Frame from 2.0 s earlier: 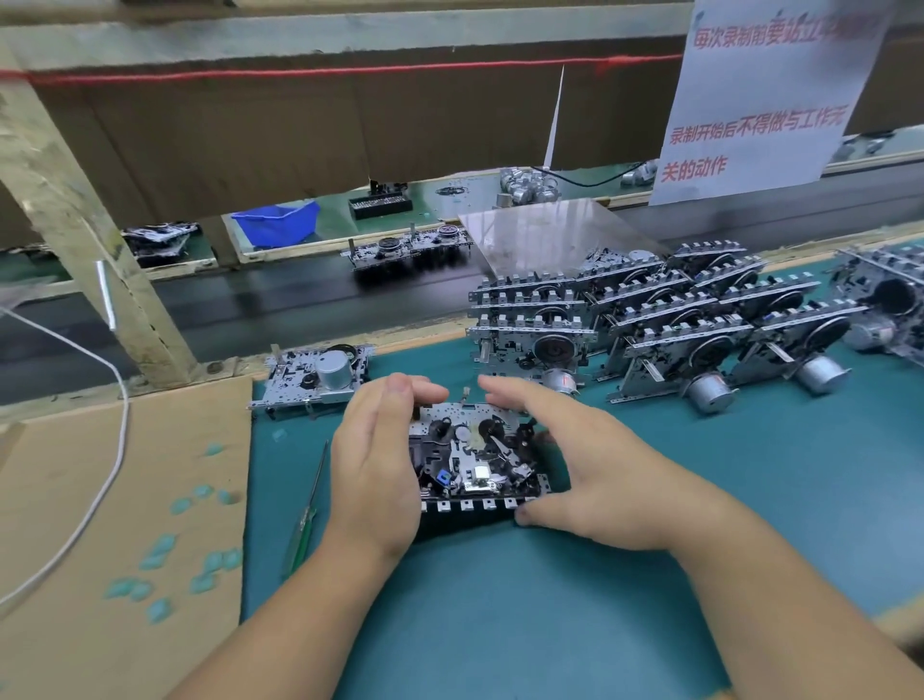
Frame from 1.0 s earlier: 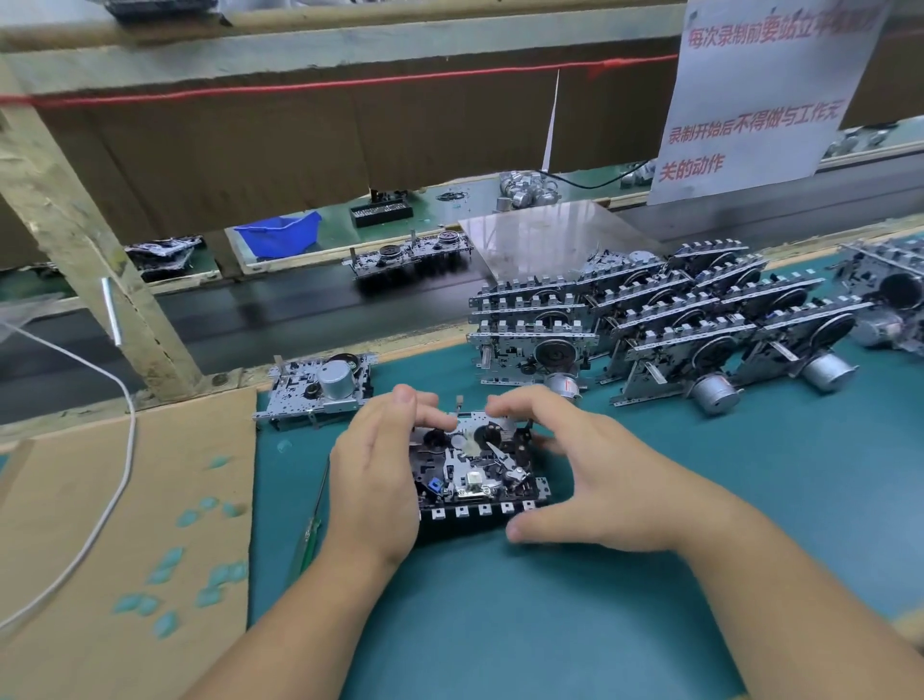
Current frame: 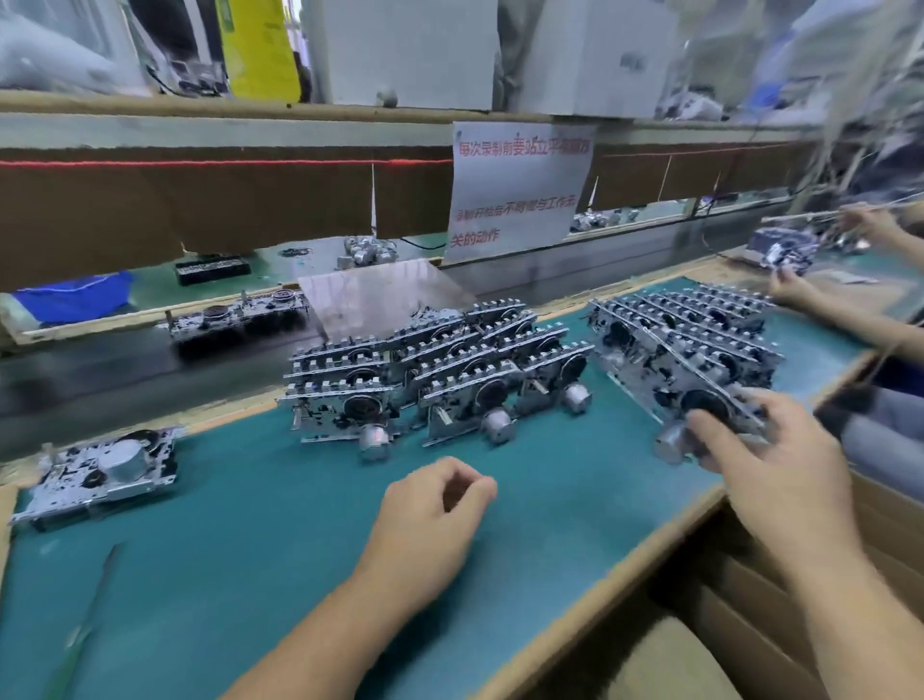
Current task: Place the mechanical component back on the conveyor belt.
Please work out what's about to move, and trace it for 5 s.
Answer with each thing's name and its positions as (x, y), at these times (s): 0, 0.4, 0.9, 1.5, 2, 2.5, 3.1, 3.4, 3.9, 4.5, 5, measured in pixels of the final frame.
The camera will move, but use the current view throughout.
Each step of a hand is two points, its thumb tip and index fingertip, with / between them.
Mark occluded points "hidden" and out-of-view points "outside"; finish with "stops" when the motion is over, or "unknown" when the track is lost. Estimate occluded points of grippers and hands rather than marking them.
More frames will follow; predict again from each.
metal cassette mechanism with motor: (696, 408) (666, 390) (807, 283) (805, 318) (778, 359) hidden hidden hidden hidden hidden hidden
metal cassette mechanism with motor: (471, 401) (471, 401) (471, 401) (471, 401) (471, 401) (471, 401) (447, 461) (340, 524) (320, 518) (318, 515) (329, 500)
left hand: (493, 482)/(488, 500) (488, 440)/(468, 474) (503, 438)/(471, 470) (507, 437)/(485, 452) (502, 436)/(482, 452) (484, 428)/(462, 463) (314, 451)/(315, 485) (303, 452)/(321, 449) (293, 450)/(301, 465) (297, 447)/(304, 461) (282, 444)/(279, 447)
right hand: (694, 415)/(721, 396) (660, 399)/(691, 384) (805, 281)/(845, 264) (802, 321)/(833, 314) (776, 358)/(809, 341) (772, 328)/(760, 300) (436, 510)/(428, 419) (339, 581)/(295, 466) (263, 595)/(303, 432) (263, 567)/(320, 435) (307, 568)/(330, 420)

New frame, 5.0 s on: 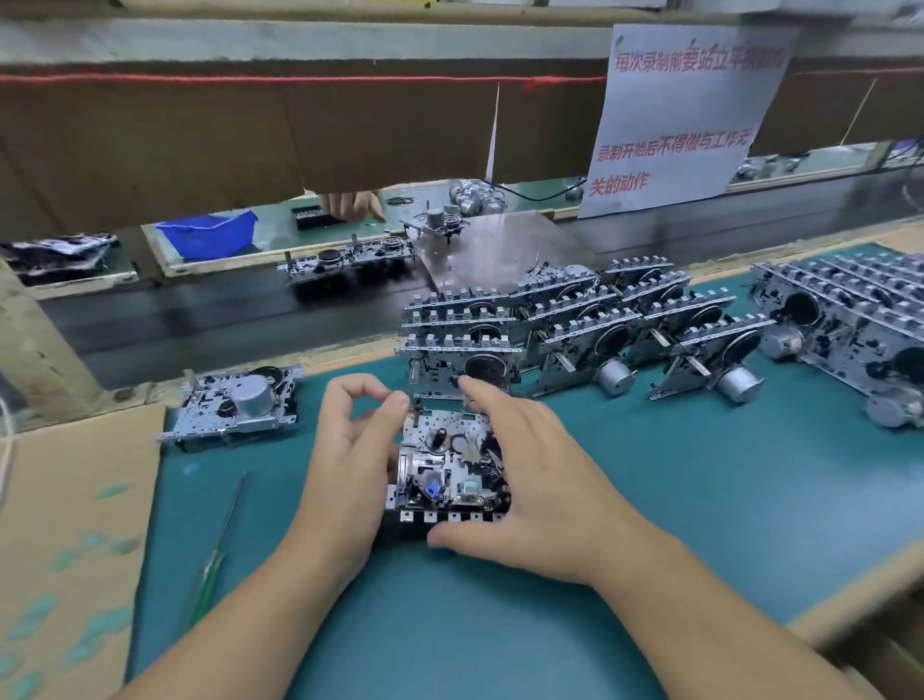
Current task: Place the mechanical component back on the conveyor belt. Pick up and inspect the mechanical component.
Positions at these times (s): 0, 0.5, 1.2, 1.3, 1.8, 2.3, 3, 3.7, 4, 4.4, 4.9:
metal cassette mechanism with motor: (448, 466) (453, 457) (473, 459) (469, 468) (480, 455) (475, 461) (474, 458) (465, 460) (463, 458) (459, 456) (453, 457)
left hand: (408, 401)/(403, 403) (416, 405)/(450, 370) (459, 424)/(462, 396) (430, 423)/(436, 397) (447, 419)/(476, 455) (429, 415)/(442, 378) (443, 426)/(448, 396) (418, 409)/(421, 393) (411, 409)/(421, 394) (399, 409)/(414, 392) (397, 411)/(407, 392)
right hand: (429, 540)/(457, 379) (425, 523)/(453, 386) (438, 528)/(450, 398) (443, 548)/(456, 383) (454, 531)/(479, 366) (451, 538)/(469, 372) (451, 546)/(468, 367) (457, 541)/(463, 372) (458, 524)/(467, 380) (467, 525)/(469, 380) (487, 523)/(487, 362)

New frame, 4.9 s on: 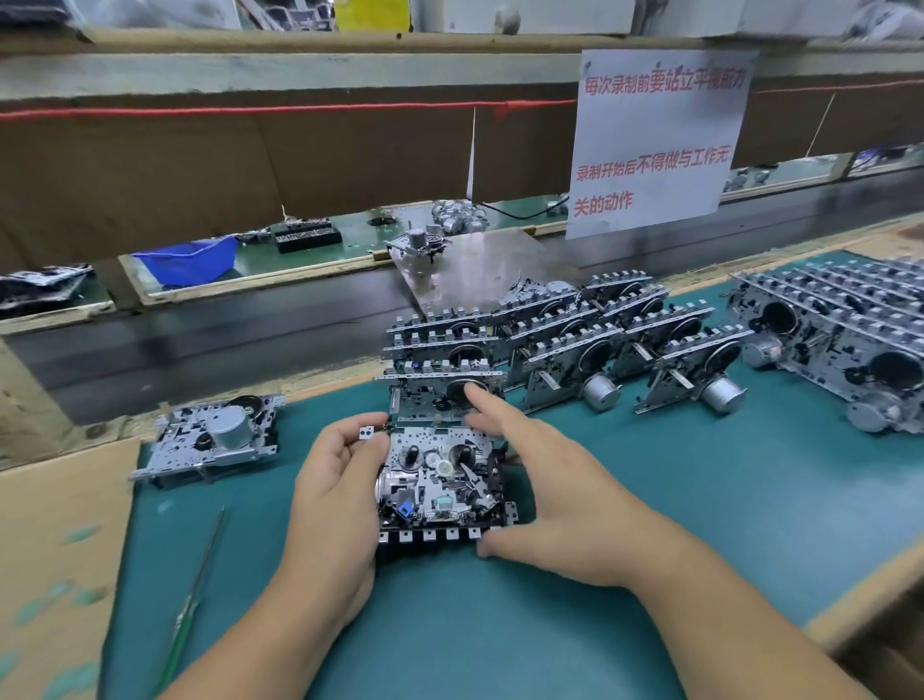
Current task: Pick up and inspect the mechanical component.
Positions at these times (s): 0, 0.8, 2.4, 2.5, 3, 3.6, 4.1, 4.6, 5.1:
metal cassette mechanism with motor: (439, 483) (444, 485) (453, 491) (455, 494) (456, 491) (458, 488) outside outside outside
left hand: (380, 437)/(389, 417) (389, 447)/(407, 428) (398, 462)/(442, 451) (402, 464)/(448, 455) unknown
right hand: (476, 551)/(469, 385) (470, 555)/(467, 451) (452, 496)/(484, 525) (457, 483)/(483, 517) (313, 440)/(342, 467) (469, 577)/(448, 451) outside outside outside

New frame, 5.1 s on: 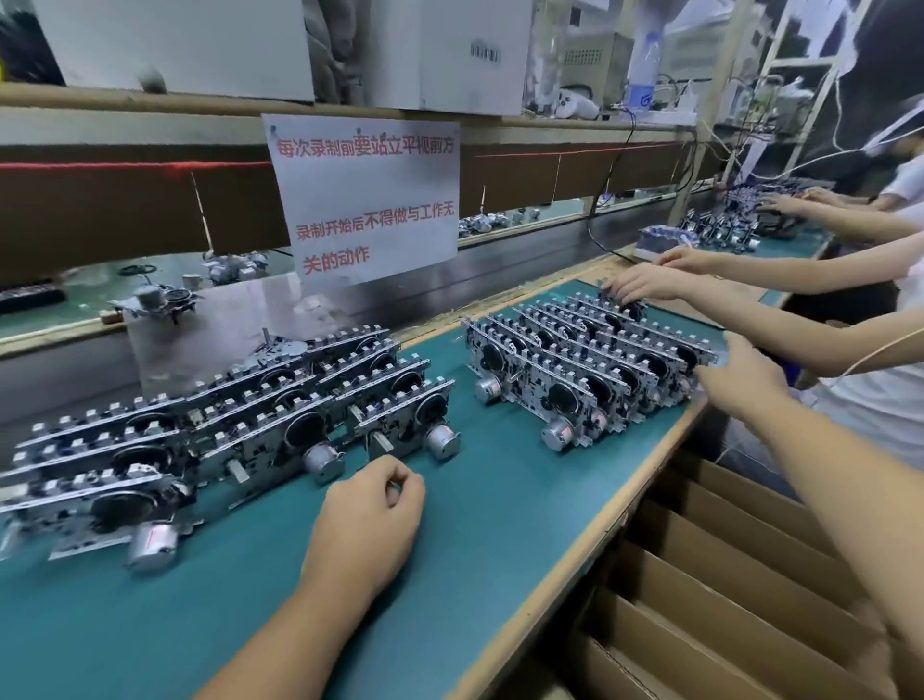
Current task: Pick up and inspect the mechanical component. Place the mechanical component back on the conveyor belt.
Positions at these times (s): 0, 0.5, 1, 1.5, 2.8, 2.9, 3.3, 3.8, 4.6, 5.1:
metal cassette mechanism with motor: (404, 421) (403, 422) (148, 612) (75, 689) (134, 608) (130, 613) (113, 627) (123, 632) stops
left hand: (410, 475)/(406, 497) (266, 510)/(264, 534) (59, 590)/(97, 574) (26, 582)/(16, 611) outside/(85, 633) outside/(83, 637) (1, 584)/(53, 537) (21, 609)/(55, 563) (4, 605)/(38, 560) (10, 599)/outside
right hand: (699, 371)/(723, 342) (423, 422)/(397, 355) (246, 571)/(173, 565) outside/(74, 583) outside/(121, 531) outside/(117, 533) outside/(99, 528) outside/(95, 524) outside/(124, 532) (147, 699)/(128, 542)

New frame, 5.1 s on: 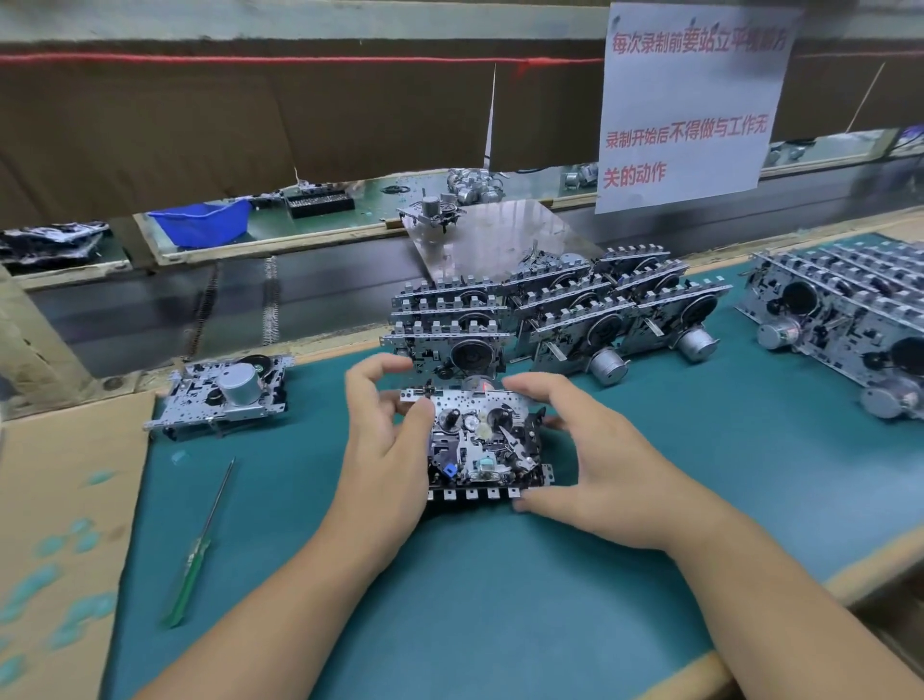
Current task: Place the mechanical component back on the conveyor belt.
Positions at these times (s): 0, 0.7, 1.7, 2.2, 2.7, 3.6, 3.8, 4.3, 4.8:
metal cassette mechanism with motor: (482, 445) (482, 448) (482, 455) (476, 461) (468, 467) outside (784, 164) (733, 253) (730, 256)
left hand: (421, 399)/(423, 369) (418, 420)/(471, 413) (426, 424)/(476, 397) unknown
right hand: (511, 503)/(502, 380) (522, 465)/(520, 446) (482, 458)/(507, 498) (309, 472)/(315, 473) (508, 521)/(484, 416) outside (794, 172)/(823, 166) (748, 249)/(762, 238) (713, 337)/(687, 304)

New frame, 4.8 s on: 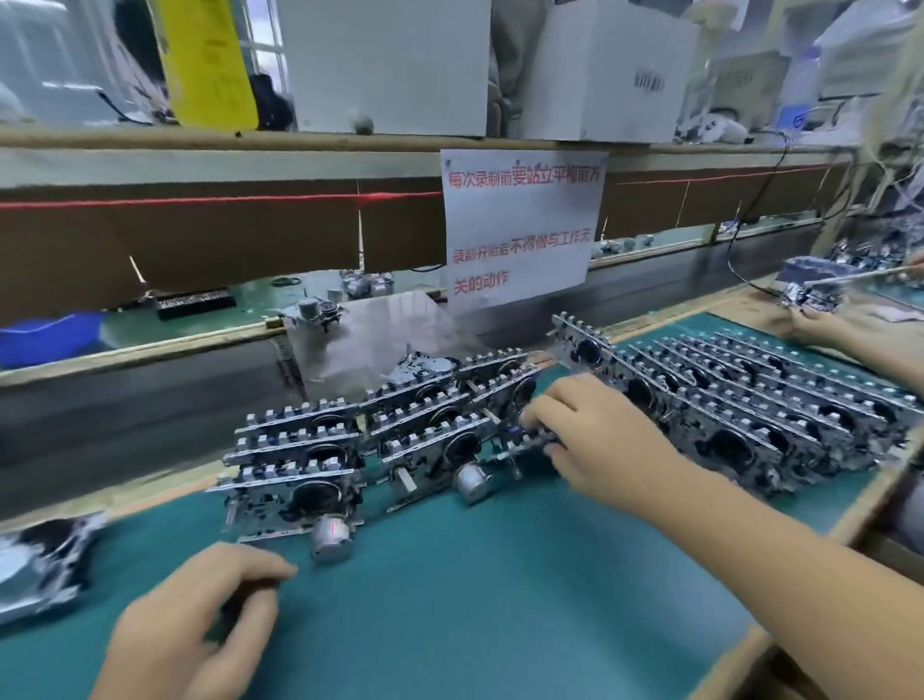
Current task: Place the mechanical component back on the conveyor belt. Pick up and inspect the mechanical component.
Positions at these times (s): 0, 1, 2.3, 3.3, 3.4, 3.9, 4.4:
metal cassette mechanism with motor: (528, 433) (342, 620) (335, 604) (349, 603) stops
left hand: (274, 570)/(303, 575) (271, 566)/(293, 555) (252, 553)/(259, 573) (266, 578)/(299, 554) (270, 570)/(298, 556) (273, 572)/(293, 550) (266, 573)/(291, 554)
right hand: (559, 446)/(533, 415) outside/(271, 545) outside/(318, 533) outside/(335, 554) outside/(333, 551) outside/(336, 531) outside/(328, 532)

